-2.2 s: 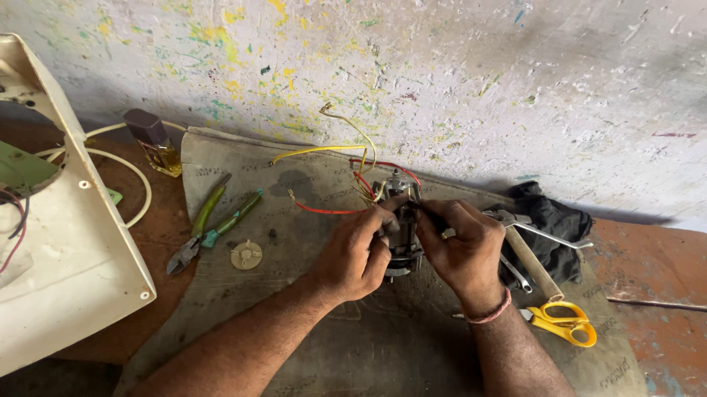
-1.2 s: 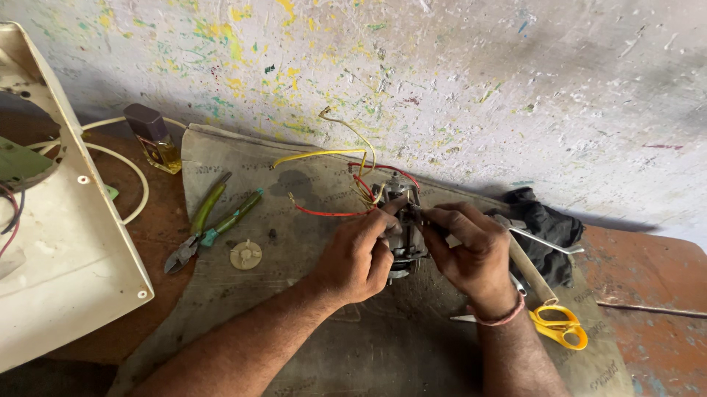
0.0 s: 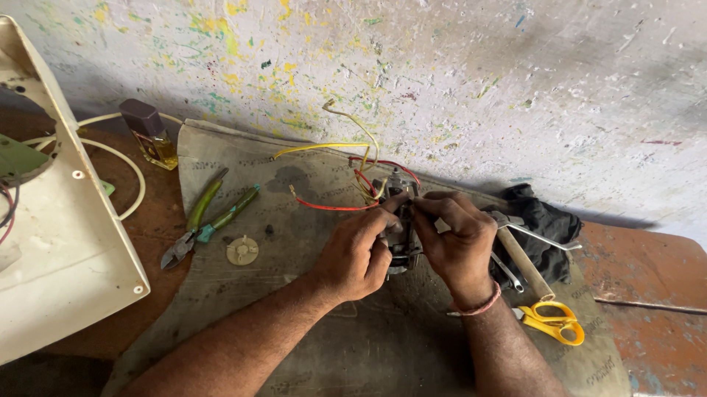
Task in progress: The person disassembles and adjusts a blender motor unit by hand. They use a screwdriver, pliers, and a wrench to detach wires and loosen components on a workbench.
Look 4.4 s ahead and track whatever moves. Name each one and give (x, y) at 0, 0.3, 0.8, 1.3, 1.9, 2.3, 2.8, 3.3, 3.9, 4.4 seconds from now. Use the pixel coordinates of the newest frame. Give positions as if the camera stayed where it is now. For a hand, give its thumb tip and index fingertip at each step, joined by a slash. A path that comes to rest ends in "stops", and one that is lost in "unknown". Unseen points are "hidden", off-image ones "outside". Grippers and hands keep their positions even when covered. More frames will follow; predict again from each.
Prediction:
metal blender motor with wires: (399, 224) (397, 224) (399, 224) (400, 224) (402, 225) (400, 228) (396, 229) (404, 232) (411, 237) (405, 233)
left hand: (377, 241)/(391, 226) (378, 241)/(392, 223) (378, 242)/(394, 224) (380, 242)/(395, 224) (380, 243)/(399, 223) (376, 245)/(392, 231) (375, 240)/(388, 228) (406, 225)/(408, 200) (412, 211)/(415, 199) (407, 210)/(409, 198)
right hand: (413, 209)/(420, 202) (416, 207)/(422, 201) (415, 208)/(423, 204) (417, 209)/(425, 209) (419, 209)/(427, 203) (415, 232)/(432, 193) (402, 236)/(414, 192) (406, 242)/(416, 202) (424, 218)/(430, 211) (422, 217)/(432, 201)

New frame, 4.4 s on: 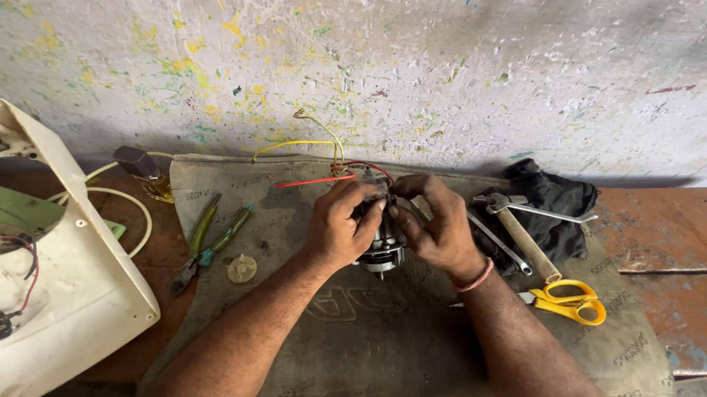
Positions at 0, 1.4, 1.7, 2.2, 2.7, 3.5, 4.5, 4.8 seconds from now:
right hand: (393, 208)/(399, 191) (390, 203)/(387, 194) (389, 205)/(392, 200) (389, 203)/(390, 199) (388, 205)/(391, 200) (388, 201)/(371, 171) stops

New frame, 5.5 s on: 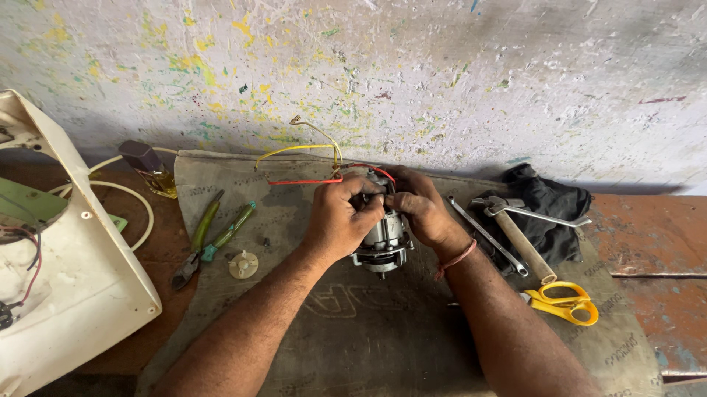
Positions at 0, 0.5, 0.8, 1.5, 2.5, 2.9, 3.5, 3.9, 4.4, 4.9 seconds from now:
left hand: (379, 201)/(377, 195) (371, 200)/(377, 191) (368, 202)/(377, 190) (348, 185)/(337, 166) (332, 187)/(323, 177) (332, 226)/(326, 211) (363, 191)/(353, 191) (360, 194)/(352, 192) (361, 193)/(353, 191) (364, 197)/(355, 197)
right hand: (396, 203)/(377, 172) (384, 201)/(384, 165) (385, 200)/(384, 170) (385, 197)/(387, 172) (387, 193)/(395, 168) (386, 193)/(391, 172) (386, 195)/(385, 172) stops

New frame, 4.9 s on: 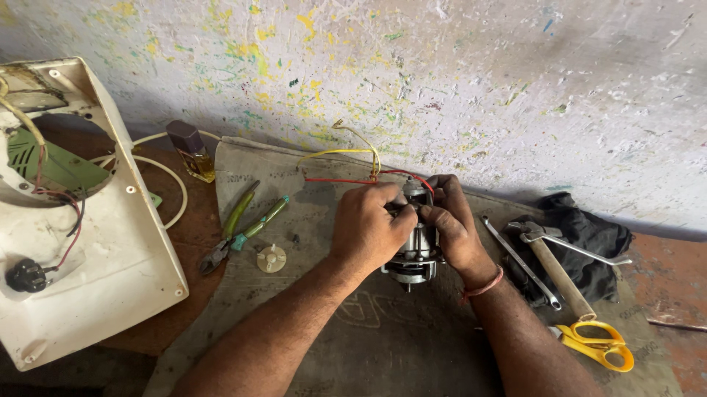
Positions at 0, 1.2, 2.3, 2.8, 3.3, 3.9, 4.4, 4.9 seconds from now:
left hand: (409, 210)/(399, 209) (415, 209)/(408, 203) (417, 206)/(413, 201) (413, 207)/(408, 204) (412, 205)/(408, 205) (414, 205)/(410, 202) (420, 209)/(414, 206) (422, 210)/(419, 209)
right hand: (430, 215)/(426, 185) (426, 214)/(426, 191) (417, 234)/(433, 200) (416, 237)/(432, 200) (420, 241)/(425, 204) (437, 215)/(434, 205) (431, 212)/(437, 207) (432, 213)/(441, 194)

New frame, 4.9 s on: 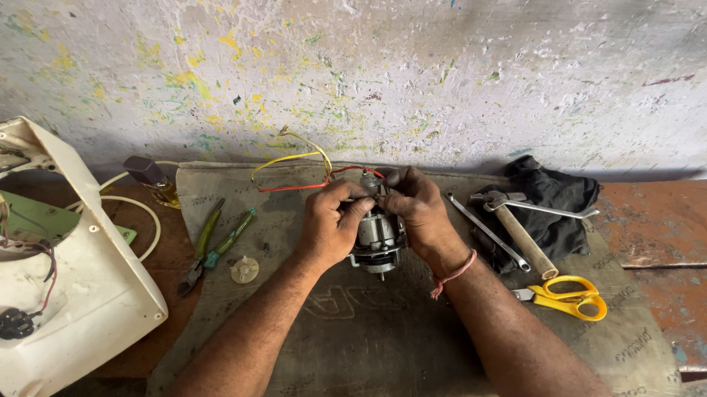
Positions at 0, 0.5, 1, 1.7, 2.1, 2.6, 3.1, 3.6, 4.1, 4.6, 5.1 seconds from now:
metal blender motor with wires: (377, 228) (377, 229) (379, 228) (371, 226) (372, 224) (371, 226) (374, 226) (375, 226) (376, 226) (369, 226) (357, 205)
left hand: (371, 201)/(368, 200) (373, 202)/(373, 198) (368, 199)/(375, 193) (359, 202)/(360, 189) (352, 202)/(352, 193) (360, 198)/(357, 194) (360, 198)/(356, 194) (363, 201)/(359, 197) (361, 210)/(351, 192) (371, 216)/(367, 198) (375, 227)/(345, 167)
right hand: (385, 202)/(392, 182) (389, 197)/(388, 176) (372, 241)/(378, 174) (365, 241)/(375, 186) (364, 241)/(373, 193) (364, 237)/(372, 191) (363, 237)/(371, 190) (361, 233)/(371, 193) (363, 236)/(375, 195) (368, 233)/(389, 176) (393, 223)/(401, 168)

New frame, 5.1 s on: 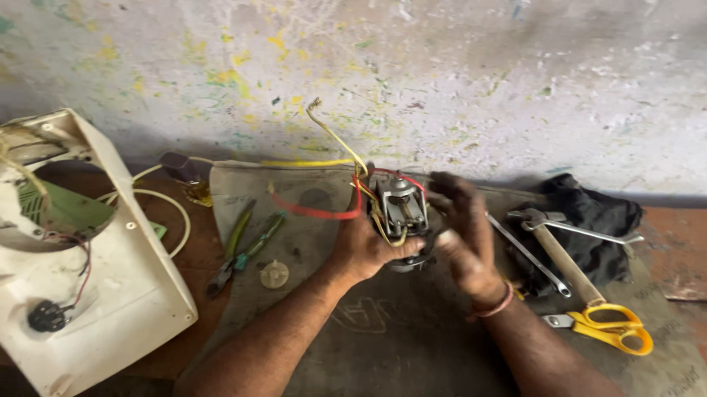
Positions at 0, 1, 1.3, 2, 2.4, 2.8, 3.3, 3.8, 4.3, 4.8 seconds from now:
metal blender motor with wires: (402, 218) (395, 206) (397, 207) (417, 223) (416, 222) (355, 201) stops
left hand: (420, 243)/(391, 178) (409, 261)/(345, 160) (410, 265)/(349, 160) (416, 266)/(353, 173) (415, 267)/(352, 171) (358, 224)/(331, 172) (344, 208)/(338, 183) stops
right hand: (441, 240)/(452, 184) (405, 249)/(398, 225) (397, 252)/(399, 221) (407, 244)/(397, 227) (418, 241)/(407, 227) (398, 237)/(395, 222) (417, 218)/(395, 237) (393, 236)/(396, 229) (406, 227)/(398, 238) (405, 219)/(391, 245)

